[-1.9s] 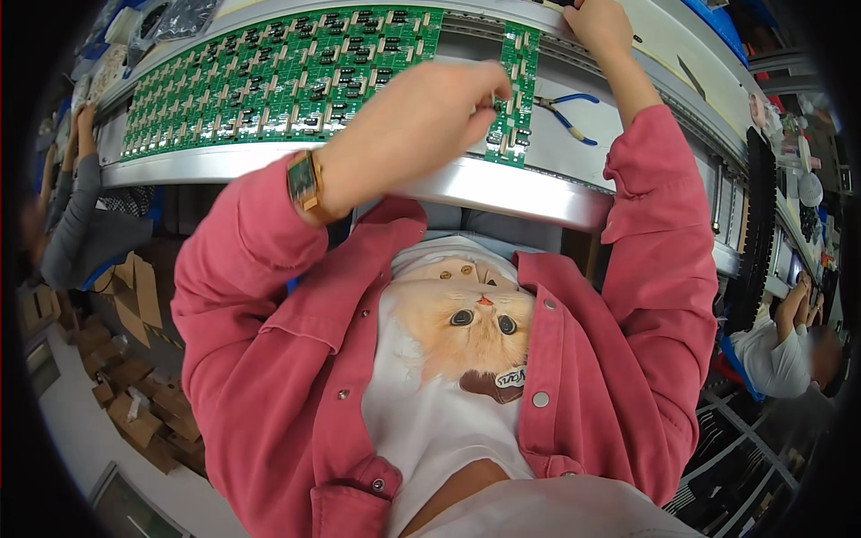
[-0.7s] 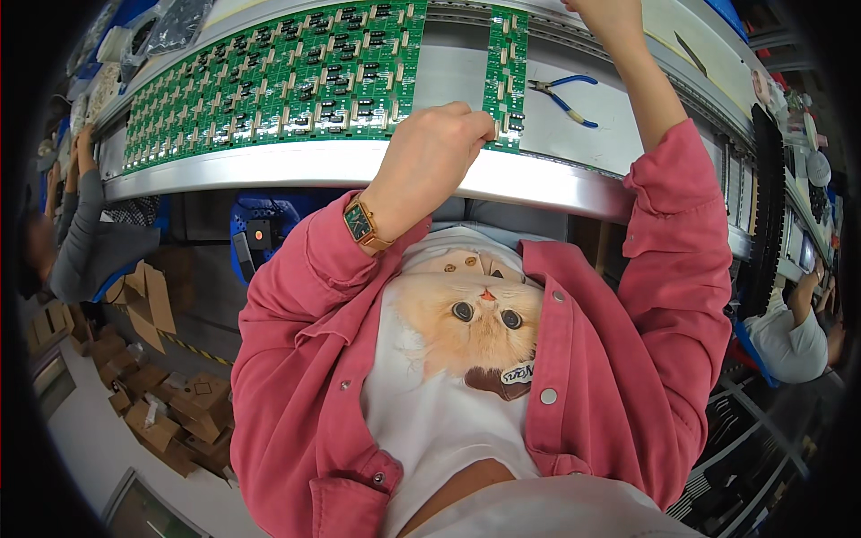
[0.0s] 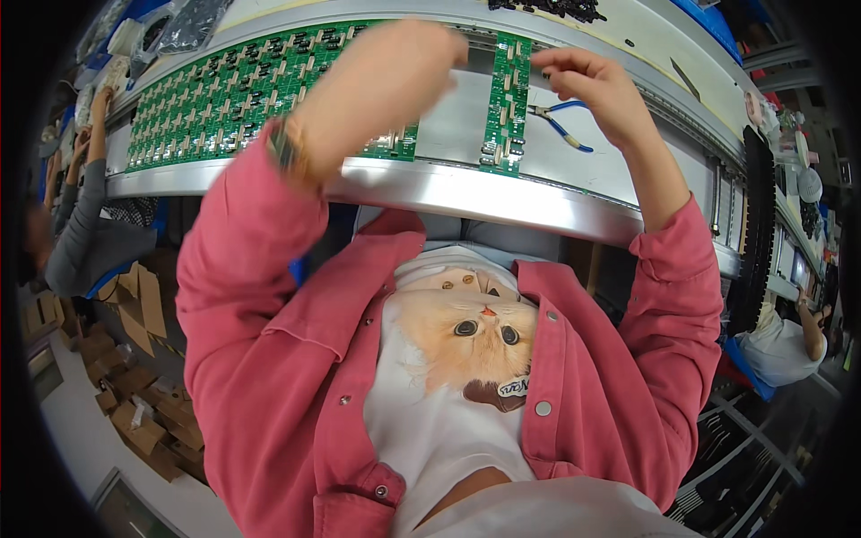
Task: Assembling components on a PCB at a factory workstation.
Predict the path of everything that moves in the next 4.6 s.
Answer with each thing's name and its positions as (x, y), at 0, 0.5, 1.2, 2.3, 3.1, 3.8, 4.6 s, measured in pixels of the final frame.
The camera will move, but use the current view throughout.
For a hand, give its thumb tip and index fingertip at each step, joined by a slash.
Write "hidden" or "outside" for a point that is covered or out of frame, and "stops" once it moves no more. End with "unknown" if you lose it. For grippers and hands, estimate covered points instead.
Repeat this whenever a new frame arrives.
small black capacitor: (542, 71) (525, 109) stops
small black capacitor: hidden hidden hidden hidden (537, 11) (535, 60) (525, 102)
left hand: (434, 77)/(448, 65) outside (489, 8)/(495, 7) (476, 105)/(481, 103) (488, 109)/(486, 111) outside (471, 1)/outside
right hand: (552, 81)/(539, 73) (537, 118)/(523, 106) (534, 116)/(521, 110) (568, 16)/(570, 13) (540, 6)/outside (540, 65)/(532, 51) (538, 106)/(527, 97)

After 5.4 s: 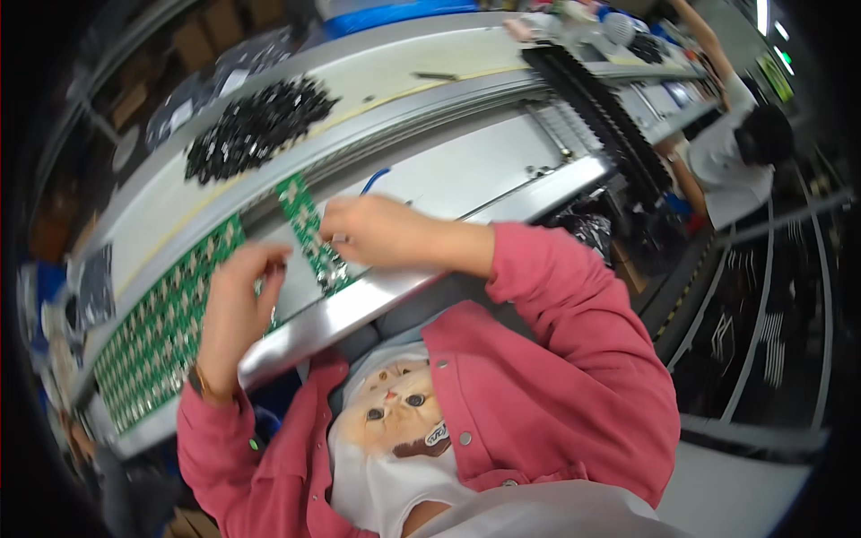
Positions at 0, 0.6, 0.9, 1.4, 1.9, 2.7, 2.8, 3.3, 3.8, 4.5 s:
small black capacitor: (331, 239) (348, 222) (356, 215) hidden hidden hidden hidden hidden hidden hidden
small black capacitor: (281, 262) (290, 280) (285, 282) (284, 281) (276, 282) hidden hidden hidden hidden hidden
left hand: (278, 282)/(287, 256) (300, 295)/(301, 278) (290, 291)/(292, 277) (287, 291)/(290, 276) (282, 295)/(281, 279) (322, 305)/(318, 293) (332, 296)/(330, 287) (325, 274)/(321, 271) (324, 272)/(323, 273) (331, 300)/(322, 281)
right hand: (343, 242)/(333, 239) (354, 236)/(355, 227) (355, 238)/(358, 235) (352, 226)/(357, 223) (352, 229)/(358, 229) (382, 234)/(366, 213) (398, 227)/(384, 208) (386, 207)/(380, 199) (386, 208)/(381, 201) (391, 241)/(385, 241)

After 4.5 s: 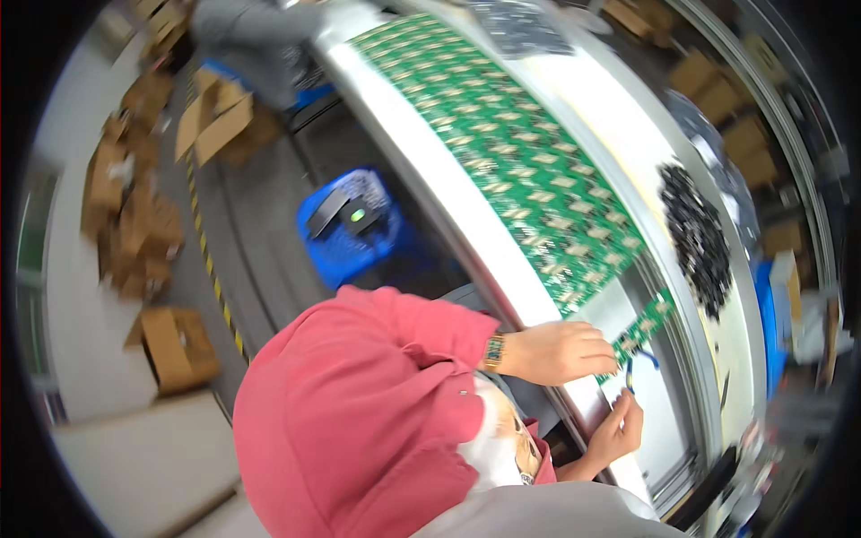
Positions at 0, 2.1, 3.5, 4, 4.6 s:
small black capacitor: hidden (647, 377) (628, 391) (641, 387) (653, 334)
small black capacitor: hidden (579, 344) (616, 334) (625, 332) (625, 332)
left hand: (593, 368)/(613, 362) (578, 353)/(596, 353) (608, 341)/(620, 340) (671, 237)/(674, 233) (672, 221)/(669, 215)
right hand: (625, 400)/(622, 392) (630, 374)/(639, 365) (617, 390)/(627, 381) (628, 392)/(634, 380) (651, 337)/(652, 327)

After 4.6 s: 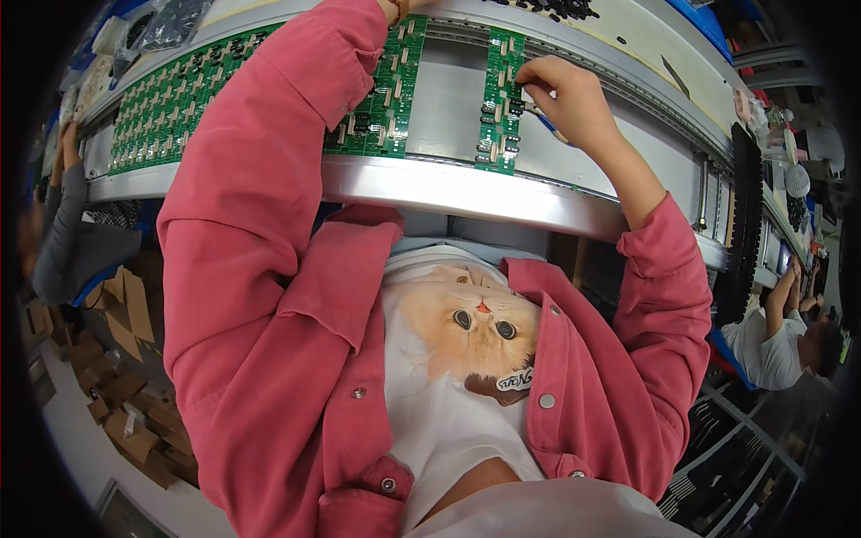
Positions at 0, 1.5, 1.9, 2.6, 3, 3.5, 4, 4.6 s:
small black capacitor: (519, 85) (516, 103) stops
small black capacitor: hidden hidden (483, 2) (497, 47) (496, 72) (471, 116) (471, 116) hidden
small black capacitor: hidden hidden (555, 57) (532, 145) (534, 153) (540, 152) (577, 157) (573, 154)
left hand: outside outside (474, 6)/outside (491, 54)/(504, 51) (482, 64)/(490, 59) (456, 74)/(457, 74) (462, 102)/(461, 100) (445, 107)/(443, 101)
right hand: (534, 88)/(524, 79) (554, 12)/(557, 13) (564, 66)/(554, 54) (536, 156)/(531, 140) (540, 157)/(532, 142) (549, 159)/(542, 144) (579, 164)/(574, 150) (575, 165)/(571, 149)

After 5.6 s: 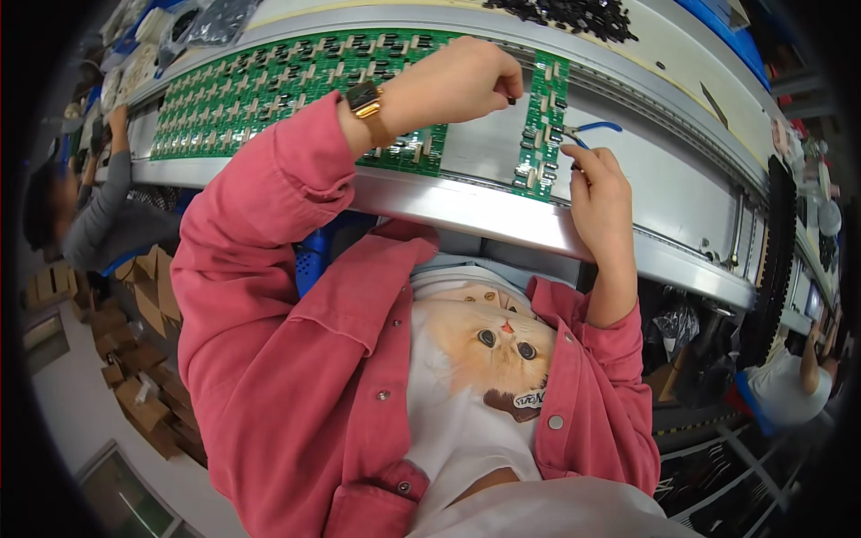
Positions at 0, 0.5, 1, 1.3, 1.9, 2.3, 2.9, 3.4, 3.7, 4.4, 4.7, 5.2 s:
small black capacitor: (513, 100) (528, 93) (539, 99) stops
small black capacitor: (576, 165) (581, 177) (581, 178) (583, 176) (588, 169) (577, 98) (563, 99) stops
small black capacitor: hidden hidden hidden hidden hidden hidden (504, 26) (522, 68) (535, 94) (537, 106) stops
small black capacitor: hidden hidden hidden hidden hidden hidden hidden hidden hidden (577, 27) (586, 40) (576, 77)
left hand: (498, 97)/(507, 92) (517, 92)/(525, 90) (526, 97)/(529, 91) (526, 97)/(529, 92) outside outside (498, 34)/(501, 33) (507, 68)/(518, 65) (522, 92)/(532, 86) (528, 107)/(533, 100) (485, 57)/(491, 51) outside
right hand: (581, 178)/(566, 155) (587, 188)/(579, 173) (581, 189)/(571, 174) unknown

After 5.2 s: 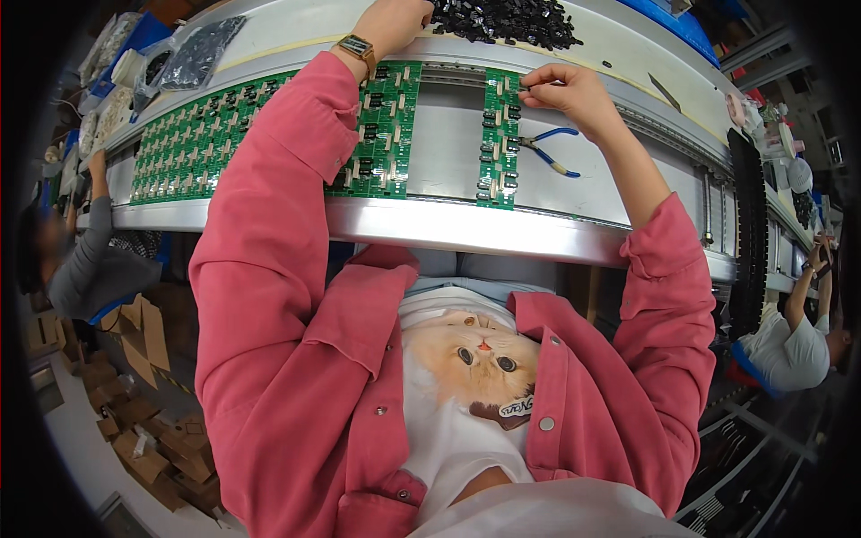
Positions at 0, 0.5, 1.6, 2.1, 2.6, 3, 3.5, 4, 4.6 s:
small black capacitor: hidden (457, 53) (490, 79) (495, 84) (492, 84) (492, 84) (492, 84) (492, 84) hidden
small black capacitor: hidden hidden (546, 41) (556, 37) (542, 50) (521, 75) stops
small black capacitor: hidden hidden hidden hidden hidden hidden (461, 24) (478, 47) (495, 91)
left hand: (420, 22)/(422, 19) (448, 52)/(457, 48) (477, 80)/(482, 76) (483, 81)/(486, 80) (463, 61)/(466, 60) (434, 30)/(434, 23) (455, 32)/(460, 27) (471, 51)/(481, 45) (484, 92)/(486, 89)
right hand: (531, 91)/(523, 85) (527, 90)/(517, 84) (548, 45)/(549, 37) (559, 43)/(558, 35) (549, 54)/(546, 45) (530, 78)/(521, 69) (528, 82)/(516, 77) stops

